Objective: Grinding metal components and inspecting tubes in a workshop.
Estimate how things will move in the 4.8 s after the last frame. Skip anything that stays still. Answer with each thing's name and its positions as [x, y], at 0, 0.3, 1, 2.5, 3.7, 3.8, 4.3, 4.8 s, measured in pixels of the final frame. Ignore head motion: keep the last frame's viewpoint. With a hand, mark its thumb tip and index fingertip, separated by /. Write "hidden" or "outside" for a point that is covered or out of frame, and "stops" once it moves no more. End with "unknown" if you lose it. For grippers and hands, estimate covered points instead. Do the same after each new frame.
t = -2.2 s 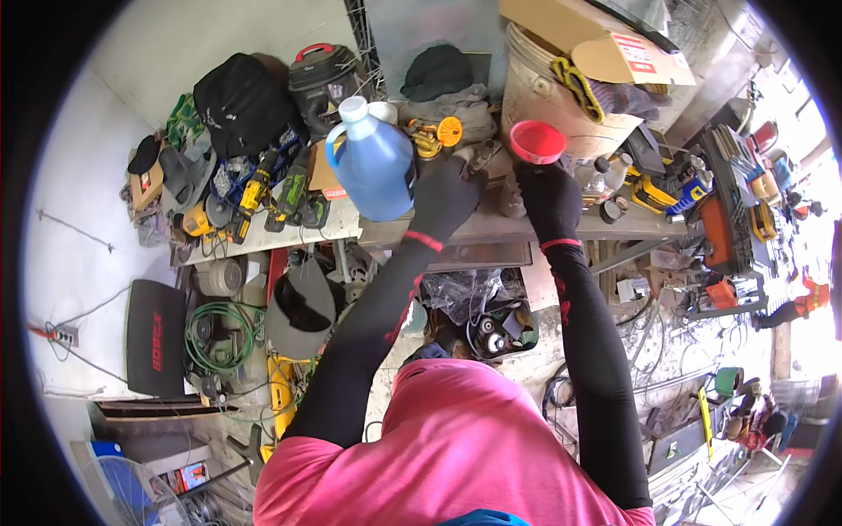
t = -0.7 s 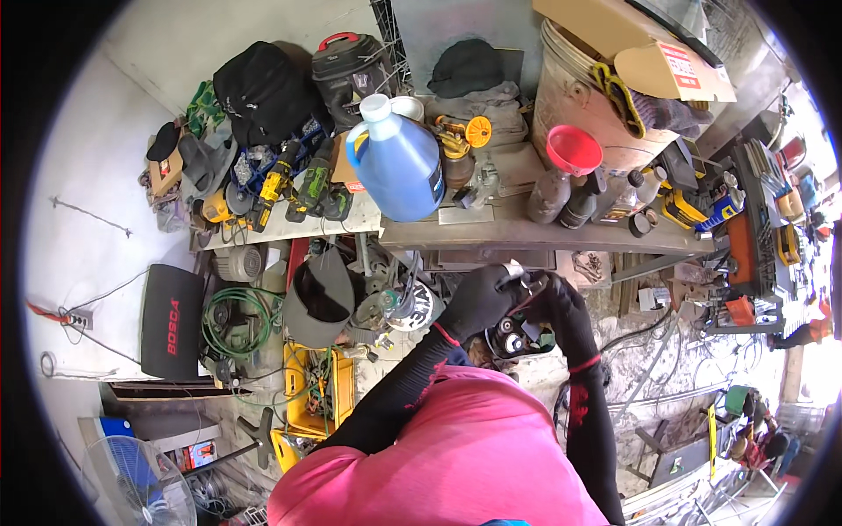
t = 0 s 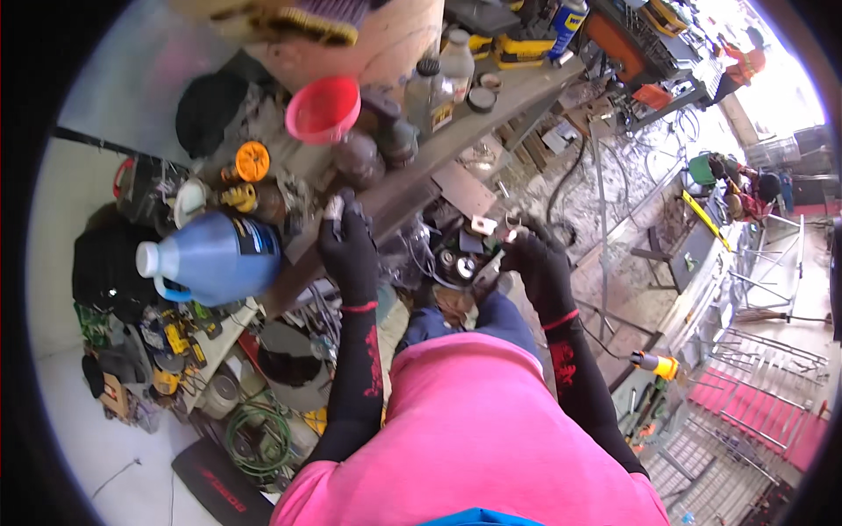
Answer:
small flat metal plate: [484, 226] [485, 249] [530, 108] [562, 281] [511, 459] [511, 463] [503, 473] [495, 484]
left hand: [347, 205]/[346, 193] [333, 212]/[328, 203] [329, 215]/[321, 220] [562, 286]/[567, 269] [529, 449]/[517, 451] [526, 450]/[516, 451] [510, 465]/[504, 462] [505, 477]/[494, 479]
right hand: [525, 230]/[516, 218] [513, 248]/[501, 246] [553, 123]/[536, 114] [568, 303]/[552, 301] [511, 476]/[504, 467] [508, 480]/[500, 472] [500, 495]/[497, 484] [488, 493]/[492, 483]

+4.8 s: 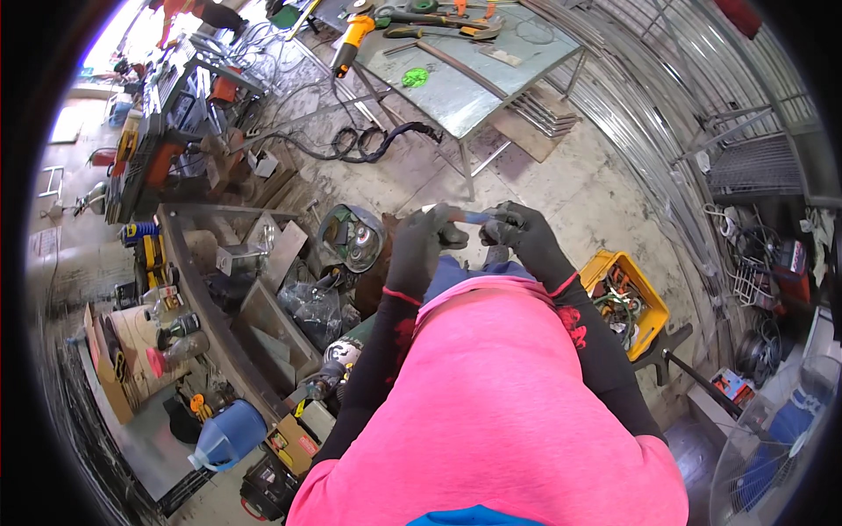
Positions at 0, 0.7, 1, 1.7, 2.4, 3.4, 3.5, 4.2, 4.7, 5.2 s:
small flat metal plate: [471, 217] [456, 221] [464, 213] [478, 205] [491, 207] [508, 198] [514, 198] [518, 198] [519, 208] [523, 204]
left hand: [440, 208]/[456, 220] [444, 204]/[458, 212] [466, 189]/[481, 207] [480, 176]/[497, 195] [495, 177]/[509, 197] [492, 197]/[492, 209] [496, 198]/[495, 209] [496, 200]/[500, 214] [501, 213]/[501, 220] [509, 207]/[504, 222]
right hand: [491, 226]/[483, 219] [459, 237]/[458, 242] [457, 228]/[454, 237] [473, 223]/[477, 221] [487, 221]/[490, 222] [528, 209]/[520, 195] [524, 209]/[516, 192] [529, 200]/[524, 194] [537, 200]/[531, 189] [551, 192]/[531, 189]

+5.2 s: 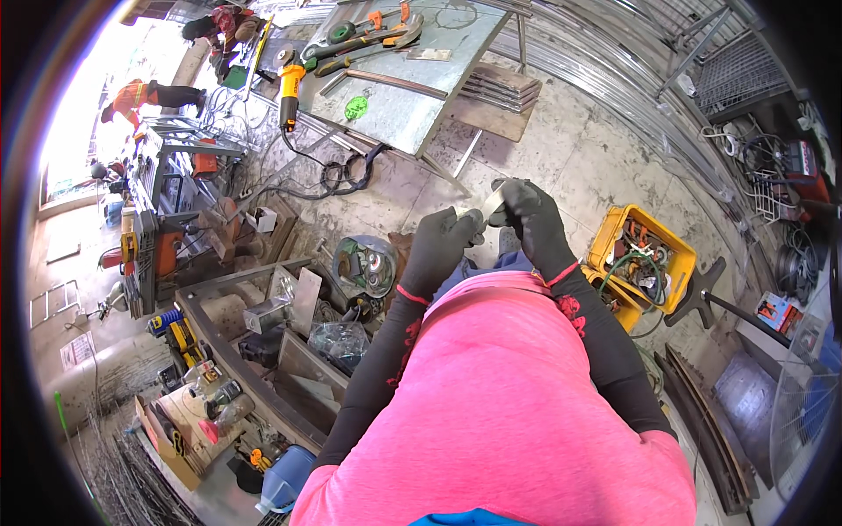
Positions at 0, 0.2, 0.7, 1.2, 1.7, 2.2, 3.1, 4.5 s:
small flat metal plate: [491, 204] [487, 204] [489, 205] [489, 217] [485, 216] [483, 225] [425, 143] hidden
left hand: [474, 213]/[478, 227] [451, 196]/[477, 226] [469, 205]/[480, 226] [476, 223]/[461, 237] [466, 225]/[466, 229] [466, 229]/[457, 231] [370, 172]/[375, 174] [316, 88]/[299, 95]
right hand: [515, 182]/[497, 184] [506, 190]/[501, 180] [508, 190]/[502, 179] [509, 205]/[502, 201] [502, 211]/[503, 199] [498, 216]/[491, 207] [436, 158]/[436, 141] [431, 97]/[443, 85]

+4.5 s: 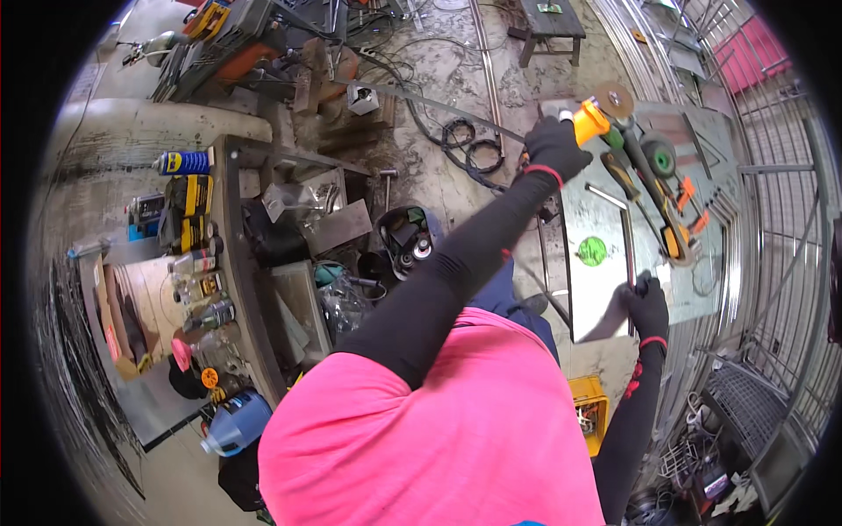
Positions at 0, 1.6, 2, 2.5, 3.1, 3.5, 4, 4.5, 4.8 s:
yellow and black angle grinder: [579, 128] [585, 92] [615, 166] [610, 173] [606, 168] [606, 168] [606, 168] hidden hidden
black TIG welding torch with hose: hidden [542, 174] [542, 174] [542, 174] [542, 174] [552, 195] [562, 217] [534, 216] [508, 229]
left hand: [586, 154]/[565, 132] [582, 105]/[576, 97] [607, 164]/[614, 162] [606, 168]/[611, 165] [519, 223]/[520, 220] [561, 238]/[558, 236] [565, 227]/[560, 227] [535, 233]/[523, 241] [498, 245]/[487, 251]
right hand: [626, 291]/[639, 290] [620, 323]/[643, 317] [622, 323]/[643, 316] [623, 329]/[642, 323] [627, 338]/[648, 330] [639, 338]/[655, 324] [629, 336]/[650, 324] [625, 315]/[645, 304] [626, 298]/[643, 286]

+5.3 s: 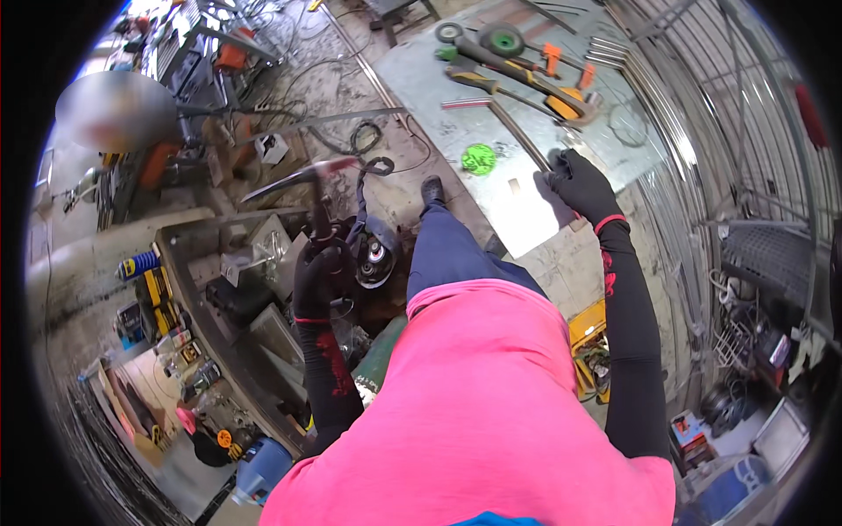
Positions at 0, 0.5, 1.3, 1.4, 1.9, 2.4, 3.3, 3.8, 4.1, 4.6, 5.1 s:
small flat metal plate: [516, 192] [516, 192] [516, 192] [516, 192] [516, 192] [516, 192] [516, 206] [520, 241] [517, 239] [516, 243] [516, 221]
black TIG welding torch with hose: [320, 214] [416, 122] [505, 56] [504, 57] [505, 63] [497, 76] stops
L-shaped steel tube: [524, 138] [533, 162] [705, 275] [699, 288] [680, 289] [668, 232] [606, 193] [585, 188] [570, 205] [565, 198] [596, 191]
left hand: [334, 249]/[349, 238] [409, 153]/[418, 152] [498, 64]/[497, 70] [496, 70]/[491, 74] [500, 76]/[489, 79] [486, 138]/[482, 115] [505, 210]/[520, 186] [518, 245]/[521, 239] [510, 245]/[511, 231] [514, 246]/[507, 235] [492, 208]/[493, 186]
right hand: [547, 177]/[559, 163] [552, 211]/[559, 192] [670, 245]/[670, 224] [661, 257]/[661, 241] [639, 259]/[645, 244] [616, 213]/[618, 200] [539, 214]/[548, 194] [554, 190]/[557, 158] [561, 186]/[556, 156] [551, 190]/[549, 155] [552, 193]/[552, 175]

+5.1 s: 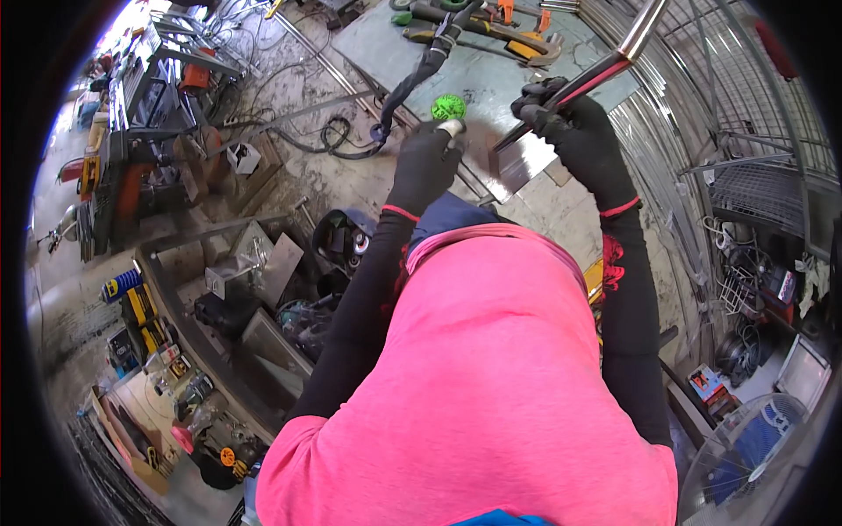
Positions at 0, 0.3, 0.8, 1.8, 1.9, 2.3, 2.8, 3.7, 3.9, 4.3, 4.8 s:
small flat metal plate: [493, 160] [493, 160] [501, 155] [489, 185] [487, 186] [488, 188] [482, 189] stops
L-shaped steel tube: [571, 93] [568, 112] [558, 126] [531, 143] [528, 145] [558, 151] [560, 163] [565, 168] [553, 176] [557, 172] [563, 173]
left hand: [468, 153]/[465, 131] [487, 159]/[488, 132] [494, 157]/[496, 133] [466, 133]/[465, 121] [452, 155]/[447, 153] [483, 189]/[477, 200] [482, 188]/[482, 193] [489, 192]/[483, 197] [488, 191]/[487, 189] stops
right hand: [526, 110]/[523, 96] [528, 131]/[526, 116] [519, 149]/[516, 133] [491, 171]/[491, 149] [491, 173]/[489, 150] [502, 182]/[501, 164] [494, 175]/[495, 165] [499, 182]/[506, 172] [484, 189]/[493, 178] [486, 183]/[495, 179] [489, 184]/[496, 173]

